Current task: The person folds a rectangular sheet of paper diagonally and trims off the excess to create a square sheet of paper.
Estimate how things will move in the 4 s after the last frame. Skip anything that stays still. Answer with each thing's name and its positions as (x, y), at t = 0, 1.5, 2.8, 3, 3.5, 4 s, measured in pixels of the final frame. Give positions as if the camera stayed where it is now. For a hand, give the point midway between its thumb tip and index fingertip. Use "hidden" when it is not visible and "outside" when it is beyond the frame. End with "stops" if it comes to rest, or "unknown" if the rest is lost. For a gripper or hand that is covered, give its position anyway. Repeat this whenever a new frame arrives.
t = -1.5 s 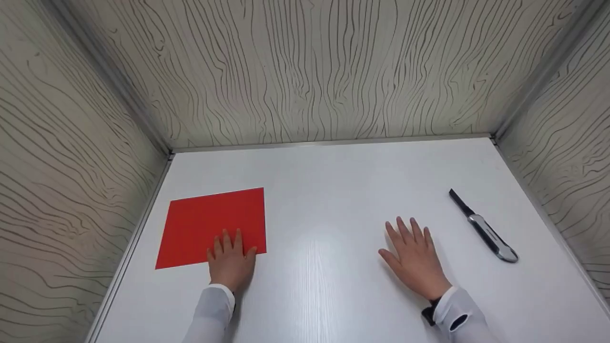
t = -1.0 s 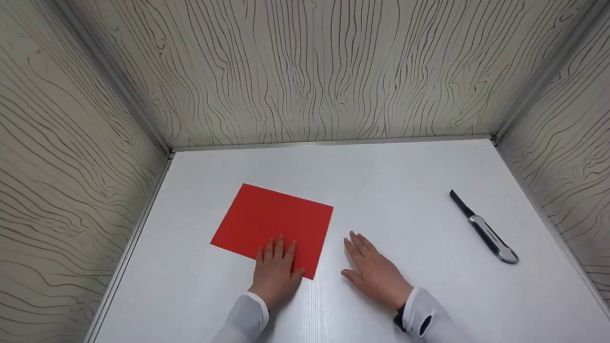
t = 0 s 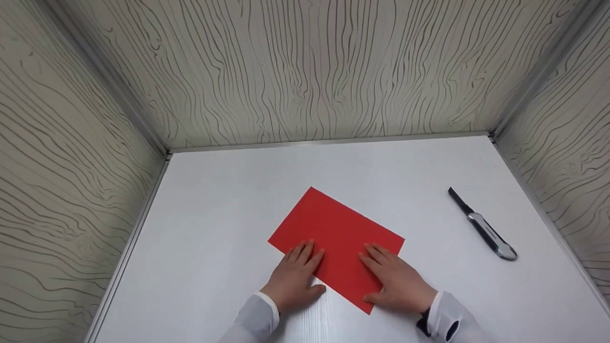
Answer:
red sheet of paper: (336, 246) (335, 251) (322, 236) stops
left hand: (331, 279) (330, 286) (316, 273) (314, 268) (323, 257) (338, 271)
right hand: (368, 283) (382, 276) (393, 254) (394, 251) (388, 253) (387, 255)

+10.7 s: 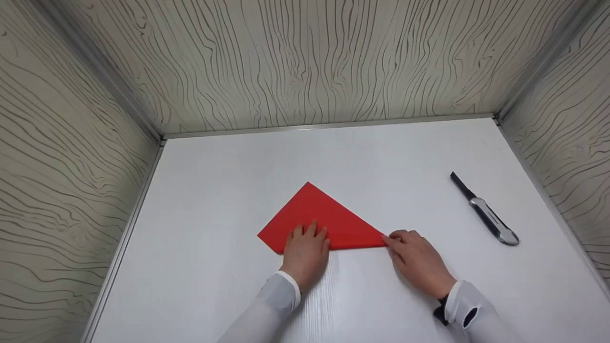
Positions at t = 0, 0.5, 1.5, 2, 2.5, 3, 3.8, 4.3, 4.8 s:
left hand: (335, 249) (334, 251) (333, 252) (332, 251) (333, 252) (344, 272) stops
right hand: (393, 252) (392, 252) (363, 257) (344, 270) stops

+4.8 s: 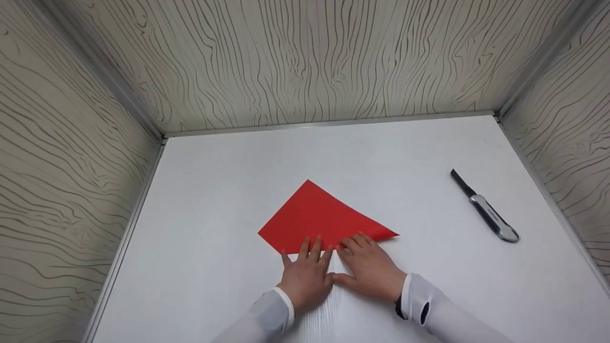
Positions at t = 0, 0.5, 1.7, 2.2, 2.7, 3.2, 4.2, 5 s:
right hand: (342, 271) (340, 270) (358, 267) (357, 266) (355, 270) (364, 264) (387, 260) (404, 259)

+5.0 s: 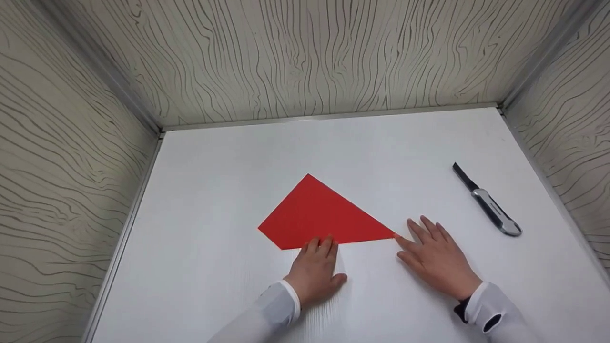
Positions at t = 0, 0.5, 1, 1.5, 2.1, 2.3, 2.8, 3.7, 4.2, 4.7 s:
red sheet of paper: (320, 216) (321, 217) (321, 216) (321, 217) (337, 216) (343, 222) (343, 221) (342, 217) (351, 202) (345, 191)
left hand: (348, 269) (348, 269) (347, 269) (346, 269) (344, 261) (342, 255) (340, 247) (336, 245) (309, 212) (311, 202)
right hand: (406, 254) (410, 254) (410, 256) (413, 255) (400, 226) (386, 216) (378, 212) (367, 217) (379, 204) (385, 197)

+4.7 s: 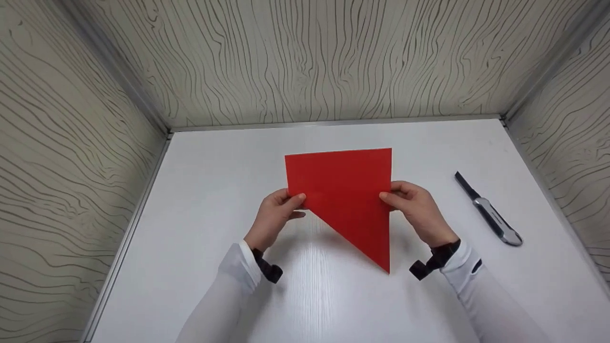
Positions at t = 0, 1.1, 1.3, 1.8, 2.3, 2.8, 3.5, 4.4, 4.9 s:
red sheet of paper: (348, 194) (352, 186) (353, 187) (354, 193) (354, 196) (357, 200) (358, 221) (354, 224) (353, 225)
left hand: (314, 204) (312, 199) (313, 199) (314, 203) (311, 204) (310, 204) (305, 200) (296, 205) (305, 206)

